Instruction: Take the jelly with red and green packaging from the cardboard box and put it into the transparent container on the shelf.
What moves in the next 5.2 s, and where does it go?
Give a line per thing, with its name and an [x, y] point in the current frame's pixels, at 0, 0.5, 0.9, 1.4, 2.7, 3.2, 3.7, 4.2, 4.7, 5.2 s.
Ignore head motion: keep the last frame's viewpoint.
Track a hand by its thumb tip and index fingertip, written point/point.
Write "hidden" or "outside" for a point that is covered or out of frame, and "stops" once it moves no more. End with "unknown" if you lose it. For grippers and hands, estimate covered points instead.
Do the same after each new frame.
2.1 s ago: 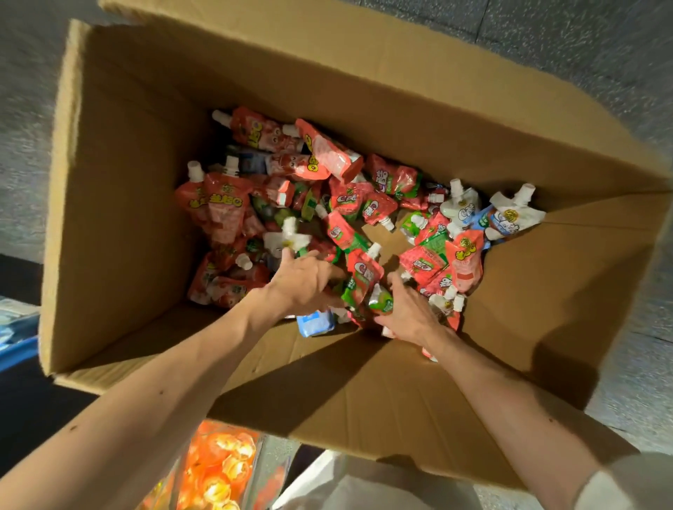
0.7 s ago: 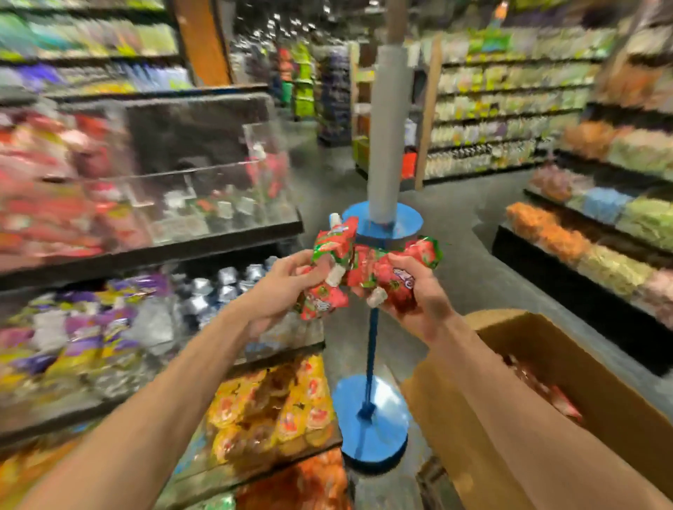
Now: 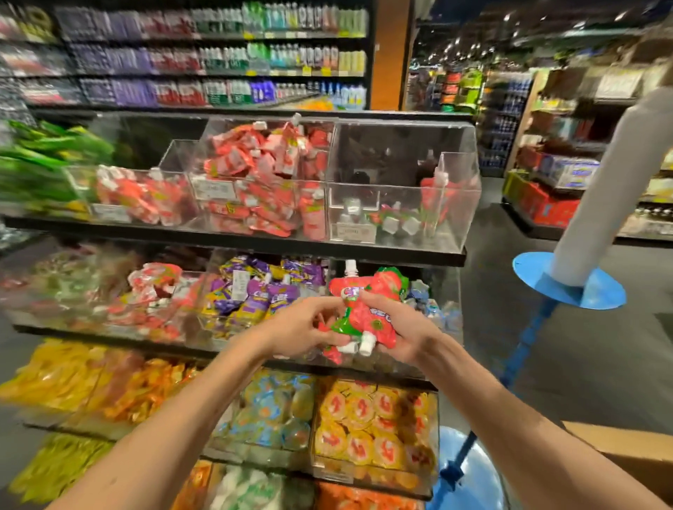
red and green jelly pouch: [336, 339] [334, 175] [356, 144] [379, 177] [374, 211] hidden hidden hidden hidden hidden
bunch of red and green jelly pouches: [374, 307] [381, 129] [429, 104] [424, 120] [410, 149] [416, 140] [424, 136] [417, 151] [417, 149] [410, 156]
red and green jelly pouch: hidden hidden hidden hidden hidden [390, 164] [383, 166] [384, 169] [392, 192] [385, 200]
red and green jelly pouch: hidden hidden hidden hidden hidden hidden [403, 146] [401, 154] [399, 163] [398, 171]
left hand: [353, 340]/[336, 326] [356, 179]/[359, 145] [388, 103]/[374, 144] [376, 179]/[373, 174] [373, 209]/[364, 205] [384, 175]/[387, 170] [389, 156]/[380, 152] [388, 154]/[390, 159] [400, 203]/[398, 196] [399, 208]/[389, 189]
right hand: [357, 296]/[344, 303] [362, 132]/[361, 130] [404, 111]/[412, 108] [404, 133]/[412, 133] [391, 160]/[396, 157] [395, 142]/[394, 150] [401, 142]/[401, 142] [396, 150]/[394, 155] [397, 152]/[408, 155] [395, 160]/[407, 161]

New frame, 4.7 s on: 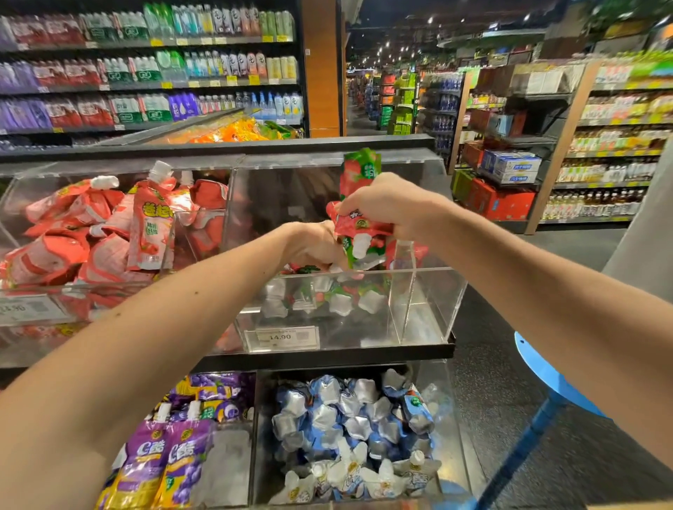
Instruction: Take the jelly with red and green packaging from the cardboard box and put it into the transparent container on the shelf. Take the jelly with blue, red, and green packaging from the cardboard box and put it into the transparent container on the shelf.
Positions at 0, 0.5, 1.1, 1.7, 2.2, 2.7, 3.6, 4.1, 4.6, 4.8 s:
bunch of red and green jelly pouches: [363, 208] [354, 216] [338, 205] [347, 225] [350, 262] [350, 266] hidden hidden hidden hidden
red and green jelly pouch: [336, 258] [328, 268] hidden hidden hidden hidden hidden hidden hidden hidden
red and green jelly pouch: [339, 224] [339, 234] [322, 254] [302, 247] [300, 244] [289, 248] [278, 305] [291, 319] hidden hidden
left hand: [350, 276]/[345, 260] [348, 284]/[332, 247] [326, 235]/[324, 242] [307, 234]/[300, 229] [306, 231]/[298, 224] [294, 232]/[285, 229] [275, 302]/[270, 276] [290, 292]/[293, 278] outside outside
right hand: [333, 211]/[350, 214] [333, 220]/[351, 217] [308, 174]/[320, 206] [341, 214]/[351, 191] [362, 266]/[356, 244] [305, 256]/[310, 235] [277, 297]/[288, 299] [359, 330]/[354, 331] outside outside

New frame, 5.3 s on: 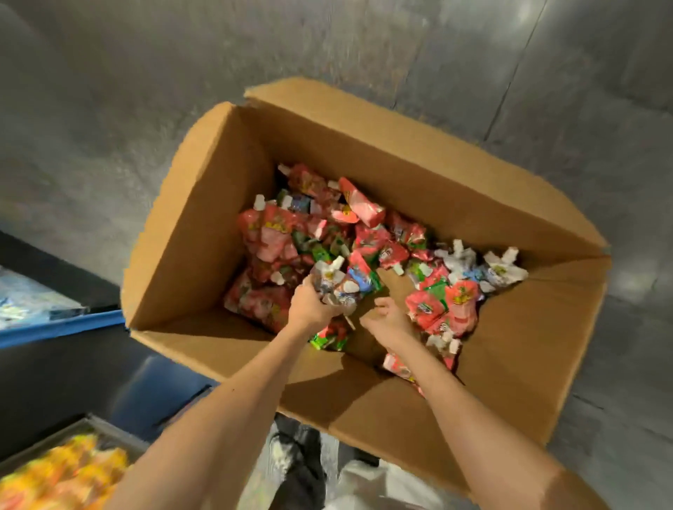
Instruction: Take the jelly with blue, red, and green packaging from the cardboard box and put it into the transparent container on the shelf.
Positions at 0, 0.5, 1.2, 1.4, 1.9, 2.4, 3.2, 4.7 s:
blue and white jelly pouch: [329, 280] [342, 296] [326, 298] [312, 299] [251, 296] [247, 296] outside outside
blue and white jelly pouch: [353, 284] [358, 302] [341, 300] [329, 299] [269, 283] [264, 280] outside outside
red and green jelly pouch: [365, 269] [365, 269] [355, 276] [344, 281] [302, 285] [298, 302] [59, 482] outside
left hand: [346, 308]/[314, 279] [362, 321]/[339, 313] [341, 316]/[324, 304] [328, 318]/[314, 313] [276, 308]/[265, 302] [270, 302]/[252, 295] outside outside
right hand: [358, 321]/[370, 305] [354, 302]/[361, 313] [355, 289]/[364, 283] [334, 288]/[341, 292] [288, 286]/[292, 291] [292, 296]/[287, 302] outside/[91, 422] unknown

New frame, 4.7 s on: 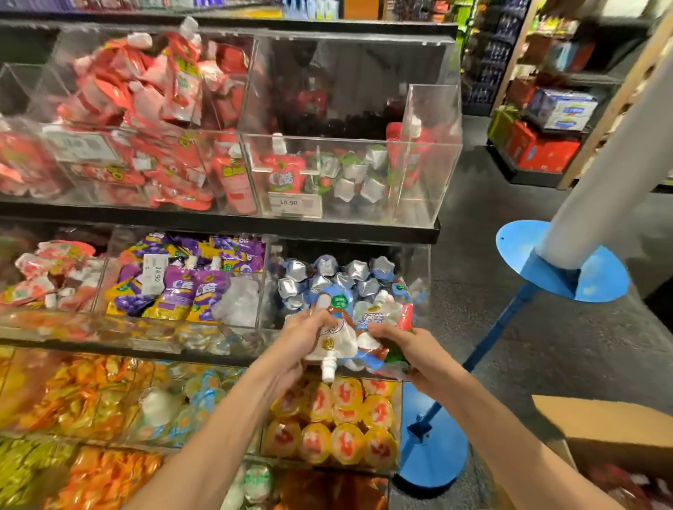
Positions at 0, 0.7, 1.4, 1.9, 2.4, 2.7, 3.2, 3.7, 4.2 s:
blue and white jelly pouch: [331, 331] [293, 275] [301, 269] [292, 251] [292, 251] [292, 251] [292, 251] hidden hidden
blue and white jelly pouch: [372, 328] [350, 318] [344, 305] [336, 311] [328, 259] [330, 261] [325, 255] hidden hidden
red and green jelly pouch: [400, 331] [382, 316] [374, 302] [368, 307] [375, 306] [376, 304] [376, 298] [355, 221] outside
red and green jelly pouch: hidden hidden hidden hidden [348, 306] [349, 306] [349, 305] [314, 237] [277, 65]
left hand: [340, 325]/[341, 323] [279, 286]/[298, 253] [291, 274]/[295, 239] [330, 330]/[358, 300] [315, 290]/[329, 260] [319, 276]/[325, 259] [316, 308]/[343, 277] [306, 247]/[313, 219] [304, 66]/[292, 53]
right hand: [364, 331]/[367, 343] [347, 313]/[348, 324] [345, 299]/[346, 315] [343, 287]/[337, 306] [356, 288]/[355, 308] [360, 291]/[357, 303] [363, 286]/[356, 295] [339, 211]/[324, 232] outside/[288, 13]

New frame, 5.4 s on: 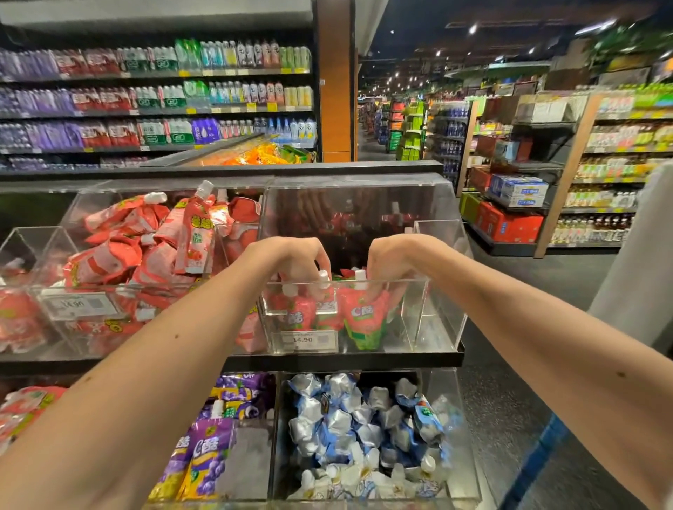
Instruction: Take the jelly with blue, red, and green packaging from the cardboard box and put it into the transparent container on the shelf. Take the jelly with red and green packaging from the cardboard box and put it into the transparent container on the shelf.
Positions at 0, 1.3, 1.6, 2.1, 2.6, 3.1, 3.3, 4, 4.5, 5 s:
red and green jelly pouch: [364, 313] hidden hidden hidden hidden hidden hidden hidden [345, 314] [345, 314]
red and green jelly pouch: hidden hidden outside outside outside outside outside outside [505, 406] [309, 279]
bunch of red and green jelly pouches: hidden hidden outside outside outside outside outside outside [582, 419] [384, 310]
left hand: [320, 301]/[327, 286] outside outside outside outside outside outside outside [572, 419]/[550, 368] [388, 237]/[292, 221]
right hand: [363, 300]/[375, 292] outside outside outside outside outside outside outside [539, 405]/[530, 405] [352, 290]/[338, 269]

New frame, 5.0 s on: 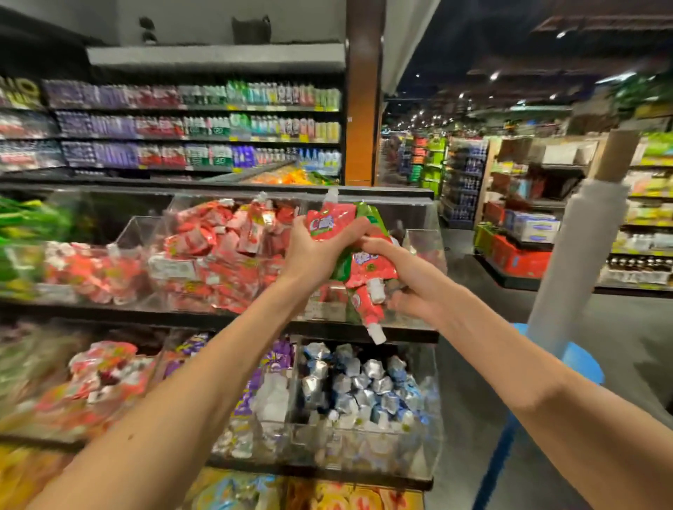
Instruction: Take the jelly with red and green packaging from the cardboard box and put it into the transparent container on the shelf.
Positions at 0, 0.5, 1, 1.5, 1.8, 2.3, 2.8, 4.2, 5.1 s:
red and green jelly pouch: [332, 233] [344, 202] [383, 251] [380, 294] stops
bunch of red and green jelly pouches: [369, 258] [375, 204] [403, 191] [393, 205] [385, 205] [371, 229] [366, 240] [364, 254] [357, 254]
left hand: [371, 217]/[323, 214] [358, 198]/[333, 188] [384, 255]/[382, 246] [381, 286]/[378, 283] [362, 225]/[360, 188] [337, 216]/[322, 213] [331, 249]/[327, 241] [344, 242]/[339, 243] [364, 258]/[356, 254]
right hand: [352, 243]/[347, 241] [364, 199]/[366, 212] [392, 183]/[395, 197] [381, 194]/[389, 213] [373, 190]/[380, 212] [365, 197]/[356, 223] [357, 229]/[362, 236] [350, 245]/[383, 235] [347, 241]/[353, 256]

